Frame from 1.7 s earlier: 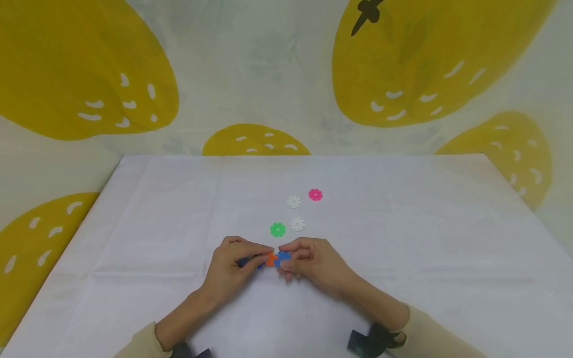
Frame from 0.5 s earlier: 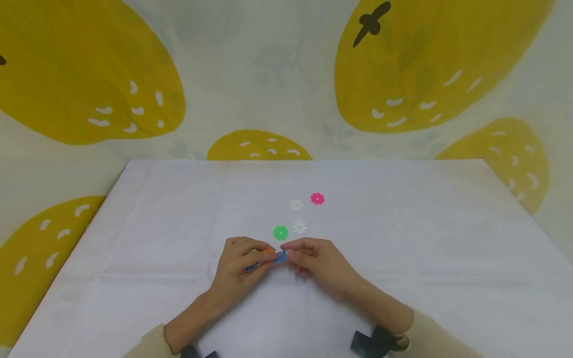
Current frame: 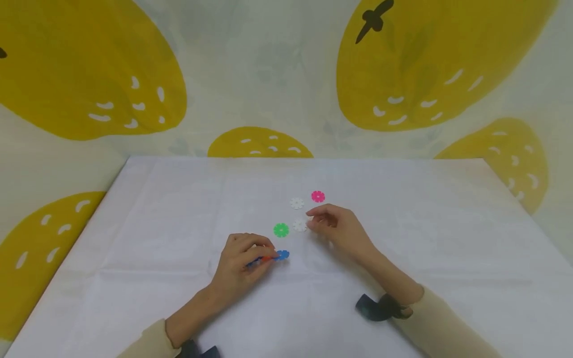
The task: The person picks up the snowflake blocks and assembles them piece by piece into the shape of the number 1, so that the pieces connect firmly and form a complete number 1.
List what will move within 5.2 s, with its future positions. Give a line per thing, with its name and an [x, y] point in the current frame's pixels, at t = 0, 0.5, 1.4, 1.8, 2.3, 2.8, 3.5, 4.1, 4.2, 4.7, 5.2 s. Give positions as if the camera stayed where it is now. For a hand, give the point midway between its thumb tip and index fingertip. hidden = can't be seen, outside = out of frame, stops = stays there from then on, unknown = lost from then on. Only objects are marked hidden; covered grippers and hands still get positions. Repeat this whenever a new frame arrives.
chain of red, blue and orange snowflake blocks: [265, 260] [262, 257] [261, 258] [260, 259] [254, 253] [251, 254] [248, 254] stops
white snowflake block: [300, 225] [300, 225] [300, 225] [300, 224] [302, 225] [301, 225] [296, 226] [289, 247] [290, 245] [286, 250] [284, 252]
right hand: [314, 222] [309, 223] [308, 226] [306, 227] [308, 225] [306, 224] [303, 224] [299, 243] [298, 243] [295, 248] [293, 251]

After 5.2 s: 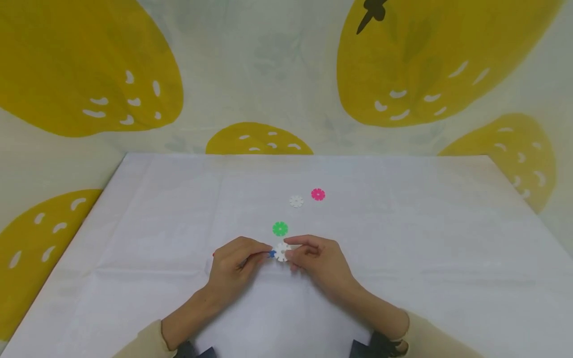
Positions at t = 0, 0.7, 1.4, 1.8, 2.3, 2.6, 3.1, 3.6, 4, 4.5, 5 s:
white snowflake block: [282, 252] [280, 257] [279, 258] [278, 258] [278, 260] [278, 261] [279, 259] [282, 253] [279, 254] [273, 249] [268, 249]
right hand: [291, 251] [289, 257] [288, 259] [287, 260] [287, 262] [286, 263] [287, 261] [290, 254] [289, 253] [299, 228] [290, 222]

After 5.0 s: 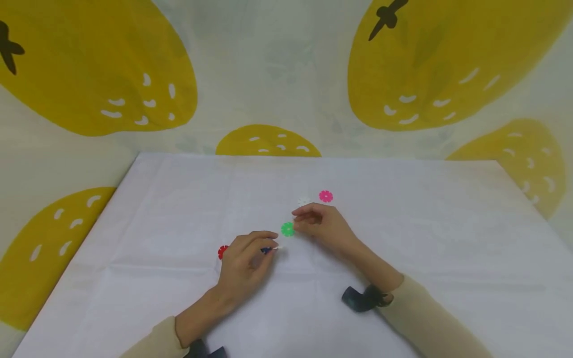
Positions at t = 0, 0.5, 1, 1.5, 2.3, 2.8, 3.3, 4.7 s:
green snowflake block: [288, 230] [289, 228] [288, 228] [291, 230] [300, 245] [296, 251] [295, 254] [292, 257]
right hand: [299, 222] [293, 227] [292, 229] [296, 229] [305, 244] [302, 251] [300, 253] [298, 255]

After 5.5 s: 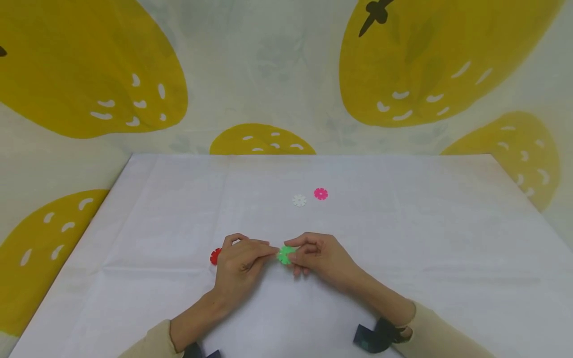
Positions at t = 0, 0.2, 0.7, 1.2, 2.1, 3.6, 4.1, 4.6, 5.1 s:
white snowflake block: [299, 200] [299, 200] [299, 200] [299, 200] [299, 200] [301, 200] [302, 204] [304, 227] [298, 247]
left hand: [280, 254] [279, 253] [280, 253] [290, 261] [285, 257] [283, 256] [283, 256] [281, 253] [282, 250]
right hand: [292, 254] [295, 251] [295, 251] [297, 251] [315, 223] [305, 201] [305, 205] [307, 225] [300, 246]

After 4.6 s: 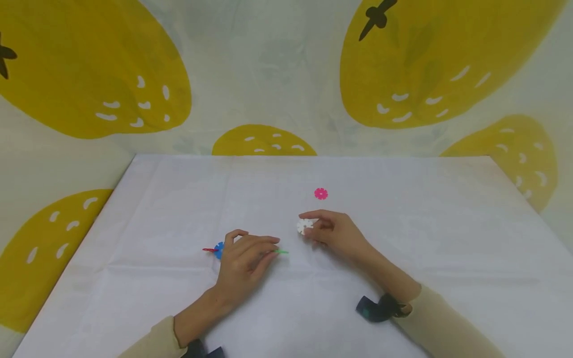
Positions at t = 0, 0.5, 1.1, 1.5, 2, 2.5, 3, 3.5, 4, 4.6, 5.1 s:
white snowflake block: [304, 227] [299, 246] [294, 250] [292, 254] [290, 257] [289, 260] [289, 260] [290, 254] stops
left hand: [283, 252] [283, 248] [282, 251] [283, 253] [279, 255] [278, 254] [280, 256] [286, 255] [289, 258] [291, 261] [288, 256]
right hand: [308, 225] [301, 245] [297, 250] [296, 255] [295, 257] [293, 260] [293, 261] [295, 255] [296, 253] [295, 255] [305, 241]

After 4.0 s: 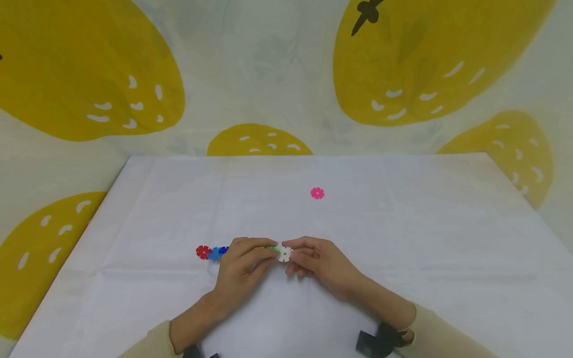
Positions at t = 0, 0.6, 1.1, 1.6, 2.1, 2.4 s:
right hand: [291, 254] [291, 256] [301, 241] [321, 201] [329, 183] [328, 185]

